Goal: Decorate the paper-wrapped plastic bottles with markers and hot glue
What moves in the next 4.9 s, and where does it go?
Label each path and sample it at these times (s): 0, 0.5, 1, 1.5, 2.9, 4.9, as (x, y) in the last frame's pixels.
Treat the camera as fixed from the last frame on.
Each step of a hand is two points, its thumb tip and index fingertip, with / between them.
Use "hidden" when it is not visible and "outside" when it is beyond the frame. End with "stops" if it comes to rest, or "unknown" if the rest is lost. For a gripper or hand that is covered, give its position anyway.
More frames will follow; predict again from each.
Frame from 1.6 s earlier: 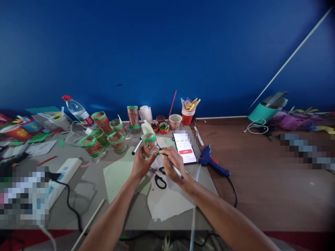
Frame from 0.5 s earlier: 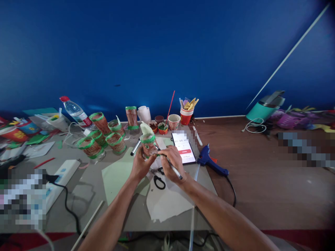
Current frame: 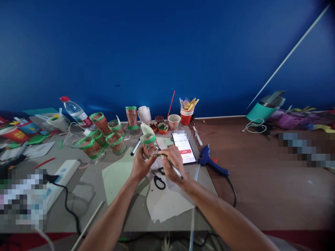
slim black and silver pen: (170, 162) (171, 162) (172, 161) (173, 160) (175, 154) (177, 155)
right hand: (163, 156)/(157, 155) (165, 155)/(158, 153) (166, 153)/(160, 154) (168, 152)/(161, 154) (171, 148)/(165, 151) (172, 146)/(167, 150)

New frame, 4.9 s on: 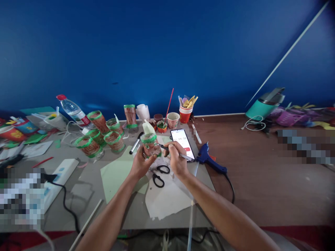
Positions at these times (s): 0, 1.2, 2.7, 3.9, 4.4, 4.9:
slim black and silver pen: (175, 153) (174, 141) (159, 171) (179, 146) (176, 150) (177, 150)
right hand: (170, 145)/(165, 148) (172, 139)/(172, 142) (150, 170)/(146, 170) (169, 144)/(167, 143) (164, 149)/(162, 146) (165, 149)/(163, 146)

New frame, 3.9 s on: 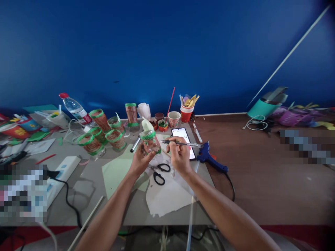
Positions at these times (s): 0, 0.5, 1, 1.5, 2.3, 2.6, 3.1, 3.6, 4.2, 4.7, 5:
slim black and silver pen: (180, 144) (177, 148) (177, 148) (178, 149) (178, 147) (179, 147) (177, 149) stops
right hand: (170, 142)/(168, 141) (165, 146)/(163, 144) (166, 147)/(164, 144) (167, 146)/(164, 144) (167, 146)/(164, 143) (167, 146)/(164, 143) (166, 148)/(165, 145) stops

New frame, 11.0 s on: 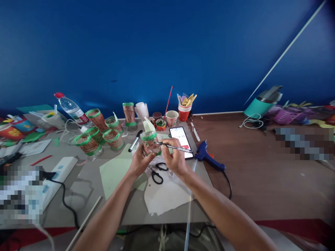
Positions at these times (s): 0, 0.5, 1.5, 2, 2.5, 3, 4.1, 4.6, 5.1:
brown paper-wrapped bottle with green rims and a pale leaf: (151, 143) (151, 143) (150, 142) (147, 141) (146, 140) (146, 141) (143, 140) stops
slim black and silver pen: (173, 147) (174, 146) (179, 146) (174, 149) (165, 154) (162, 153) (161, 160) stops
left hand: (156, 152)/(152, 143) (156, 152)/(153, 144) (155, 151)/(152, 142) (151, 148)/(148, 143) (151, 147)/(147, 141) (151, 147)/(147, 142) (147, 147)/(143, 143) stops
right hand: (164, 146)/(161, 144) (164, 146)/(160, 144) (167, 144)/(164, 141) (166, 143)/(162, 137) (160, 149)/(156, 141) (157, 152)/(154, 141) (154, 154)/(151, 155) (156, 154)/(150, 149) (155, 154)/(150, 154)

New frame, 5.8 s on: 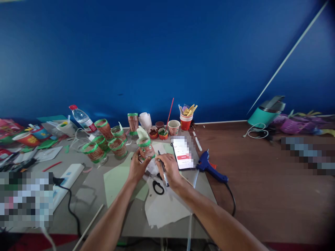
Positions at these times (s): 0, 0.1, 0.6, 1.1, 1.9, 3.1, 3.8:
right hand: (157, 161)/(153, 161) (157, 161)/(153, 159) (157, 162)/(154, 153) (159, 164)/(154, 157) stops

